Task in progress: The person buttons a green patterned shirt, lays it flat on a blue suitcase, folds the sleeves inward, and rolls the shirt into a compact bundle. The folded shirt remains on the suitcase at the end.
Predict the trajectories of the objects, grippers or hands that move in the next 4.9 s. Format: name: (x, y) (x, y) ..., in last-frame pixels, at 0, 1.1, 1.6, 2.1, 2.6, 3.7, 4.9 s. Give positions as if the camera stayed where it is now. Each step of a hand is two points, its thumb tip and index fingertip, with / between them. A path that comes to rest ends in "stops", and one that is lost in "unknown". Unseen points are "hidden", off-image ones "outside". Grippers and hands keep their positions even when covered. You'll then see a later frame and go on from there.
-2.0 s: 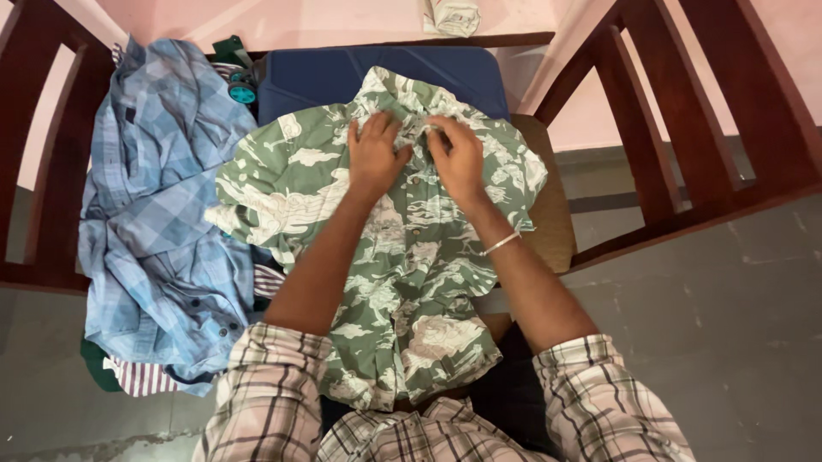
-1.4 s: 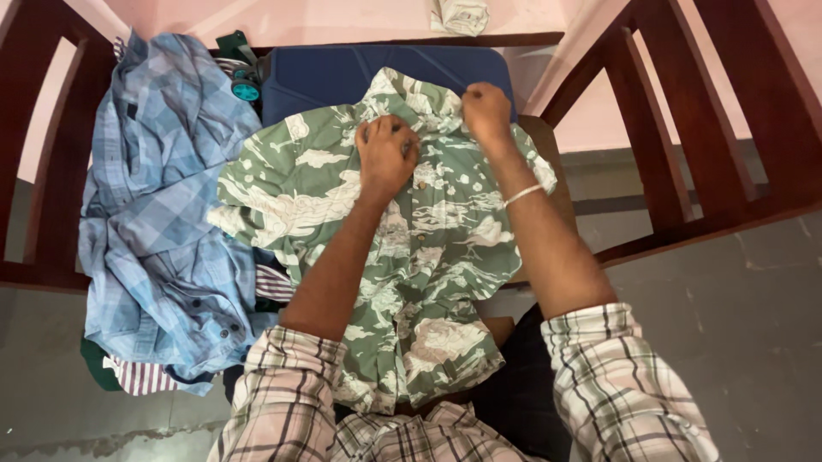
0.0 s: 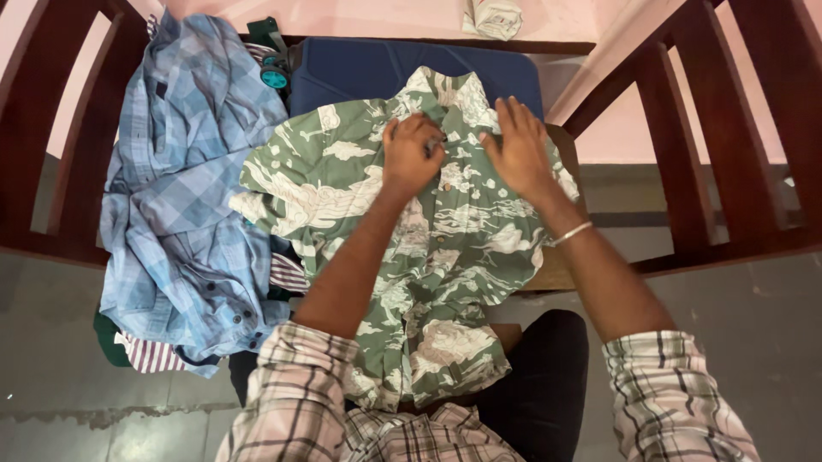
green patterned shirt: (419, 231) (407, 205) (406, 179) (408, 186) (403, 178) stops
left hand: (439, 147)/(439, 139) (245, 84)/(242, 88) (239, 52)/(235, 62) (261, 112)/(254, 99) (202, 71)/(191, 65) (539, 259)/(547, 234) (517, 229)/(514, 216)
right hand: (483, 136)/(502, 100) (458, 107)/(471, 80) (454, 66)/(468, 37) (488, 51)/(498, 27) (608, 150)/(597, 160) (600, 165)/(587, 166) (656, 31)/(648, 24)

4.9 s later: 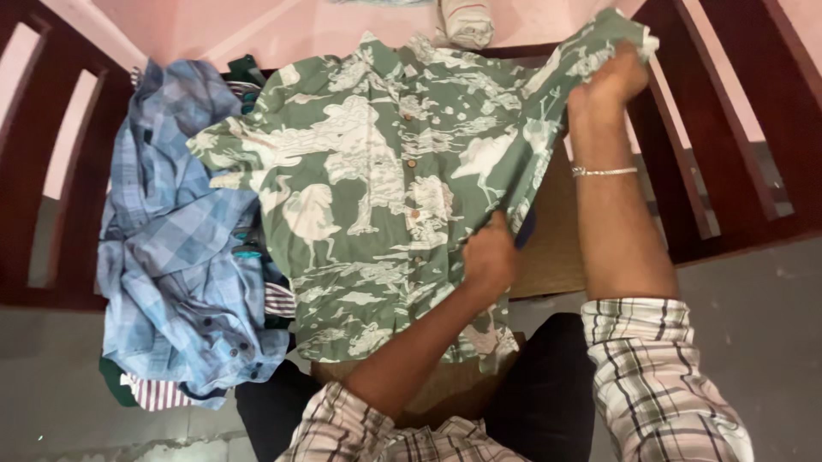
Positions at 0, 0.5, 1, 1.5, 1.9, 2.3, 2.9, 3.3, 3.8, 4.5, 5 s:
green patterned shirt: (392, 193) (365, 202) (329, 205) (338, 202) (344, 199) (354, 206) (435, 192) (435, 193) (433, 207) (359, 179) (372, 184)
left hand: (504, 239)/(500, 226) (417, 256)/(407, 249) (354, 311)/(332, 312) (343, 299)/(315, 302) (322, 301)/(321, 300) (319, 331)/(324, 328) (344, 360)/(337, 342) (366, 321)/(326, 292) (277, 338)/(282, 336) (139, 142)/(122, 130) (351, 85)/(322, 102)
right hand: (624, 30)/(616, 24) outside (232, 32)/(242, 13) (198, 136)/(211, 115) (368, 69)/(376, 60) (400, 81)/(403, 87) (535, 82)/(530, 78) (542, 79)/(533, 83) (552, 103)/(549, 98) (564, 204)/(563, 194) (537, 113)/(549, 101)

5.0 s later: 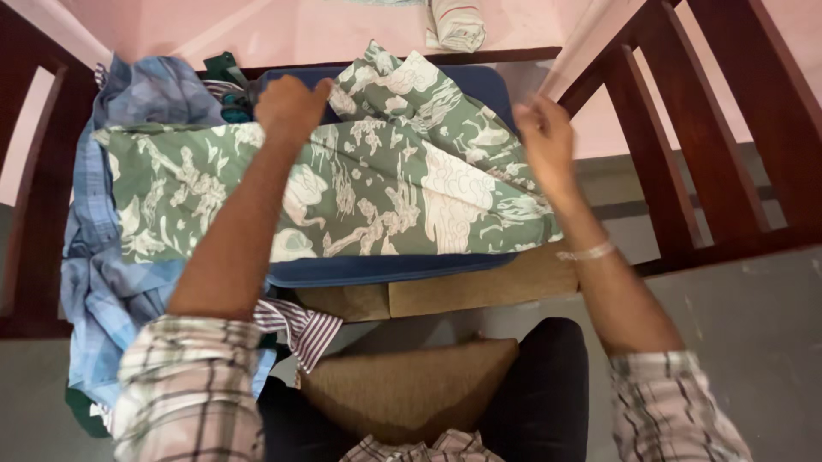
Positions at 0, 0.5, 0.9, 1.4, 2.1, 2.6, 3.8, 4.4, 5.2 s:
green patterned shirt: (353, 186) (337, 201) (340, 196) (337, 179) (331, 181) (333, 180) (371, 205) (352, 203) (352, 206)
left hand: (327, 84)/(297, 102) (340, 69)/(337, 72) (376, 53)/(371, 53) (386, 23)/(409, 32) (319, 57)/(317, 57) (270, 251)/(281, 224) (223, 205)/(229, 217) (131, 223)/(130, 231) (162, 249)/(156, 254)
right hand: (519, 110)/(531, 97) (427, 59)/(427, 48) (464, 16)/outside outside (465, 55)/(476, 44) (544, 181)/(537, 179) (416, 79)/(424, 81) (416, 90)/(398, 82) (381, 50)/(362, 29)

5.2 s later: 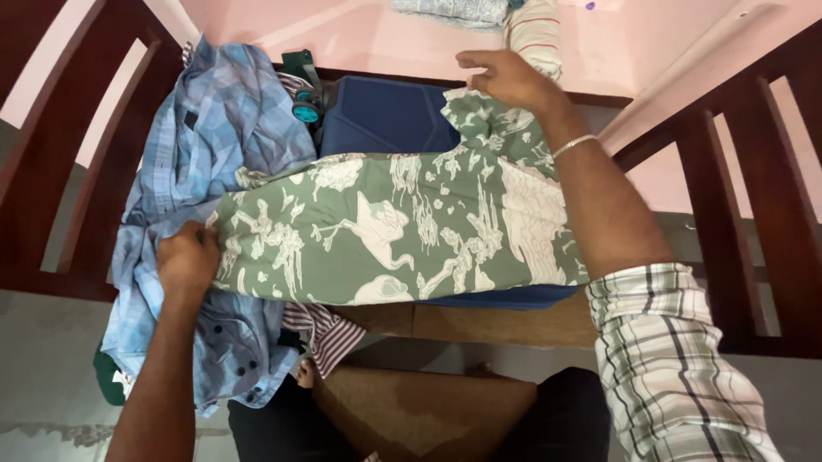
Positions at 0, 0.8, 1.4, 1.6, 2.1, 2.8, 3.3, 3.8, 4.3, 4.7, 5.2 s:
green patterned shirt: (408, 225) (419, 230) (414, 233) (406, 236) (403, 250) (407, 242) (403, 239) (403, 239) (412, 232) stops
left hand: (212, 228)/(204, 231) (256, 285)/(268, 282) (198, 286)/(151, 286) (280, 216)/(261, 197) (459, 135)/(439, 106) (467, 114)/(468, 103) (495, 147)/(480, 122) (440, 144)/(433, 129) (290, 209)/(287, 195) (243, 166)/(241, 157) (229, 152)/(223, 145)
right hand: (477, 77)/(463, 52) (459, 188)/(484, 146) (477, 175)/(493, 150) (541, 108)/(545, 96) (519, 114)/(524, 109) (520, 110)/(527, 88) (491, 143)/(496, 115) (510, 138)/(526, 109) (495, 178)/(511, 145) (493, 185)/(508, 155) (492, 185)/(507, 156)

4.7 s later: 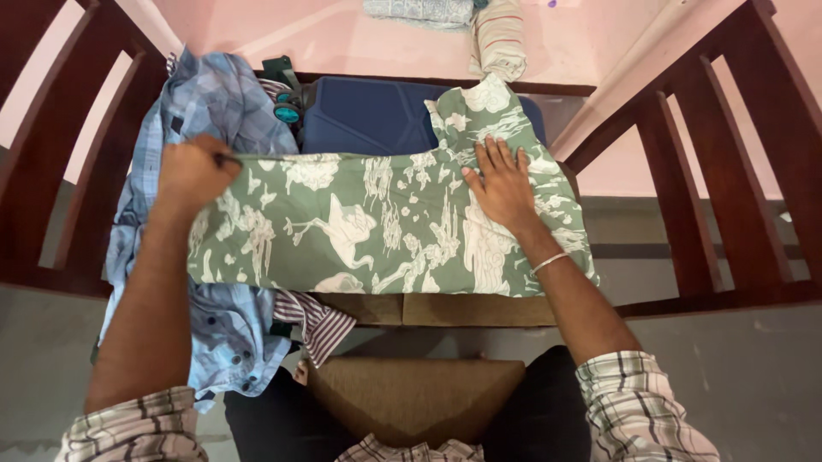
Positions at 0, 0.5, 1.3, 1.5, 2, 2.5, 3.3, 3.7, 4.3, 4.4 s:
left hand: (230, 162)/(229, 155) (217, 150)/(211, 144) (238, 125)/(222, 122) (269, 153)/(261, 144) (375, 280)/(356, 236) (252, 167)/(252, 163) (289, 276)/(293, 253) (281, 252)/(276, 241) (265, 228)/(258, 229) (251, 212)/(250, 213)

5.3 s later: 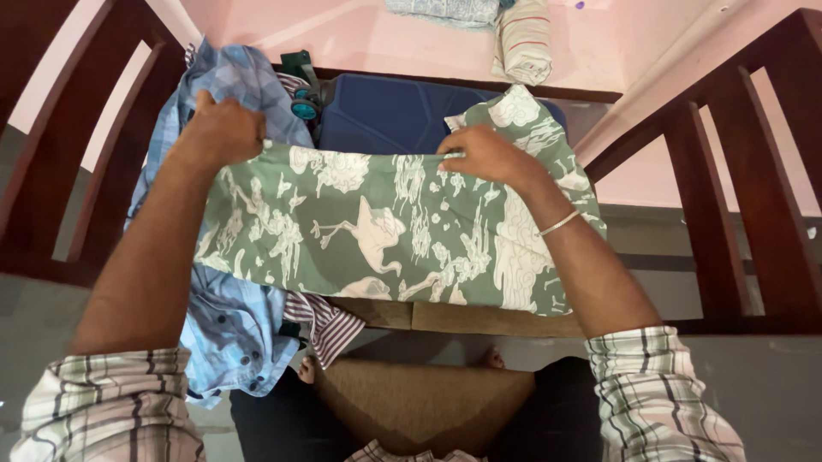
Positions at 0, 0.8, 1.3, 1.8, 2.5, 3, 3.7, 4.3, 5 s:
green patterned shirt: (408, 225) (405, 227) (402, 219) (401, 221) (404, 208) (406, 211) stops
left hand: (251, 142)/(256, 139) (252, 174)/(265, 137) (241, 139)/(235, 134) (293, 117)/(292, 93) (547, 231)/(553, 198) (571, 220)/(556, 189) (556, 223)/(562, 200) (406, 184)/(390, 154) (266, 164)/(256, 149)
right hand: (442, 168)/(442, 155) (408, 230)/(408, 187) (443, 216)/(447, 171) (643, 258)/(648, 248) (605, 264)/(597, 251) (599, 263)/(614, 249) (537, 279)/(574, 248) (558, 270)/(570, 248) (555, 258)/(566, 237)

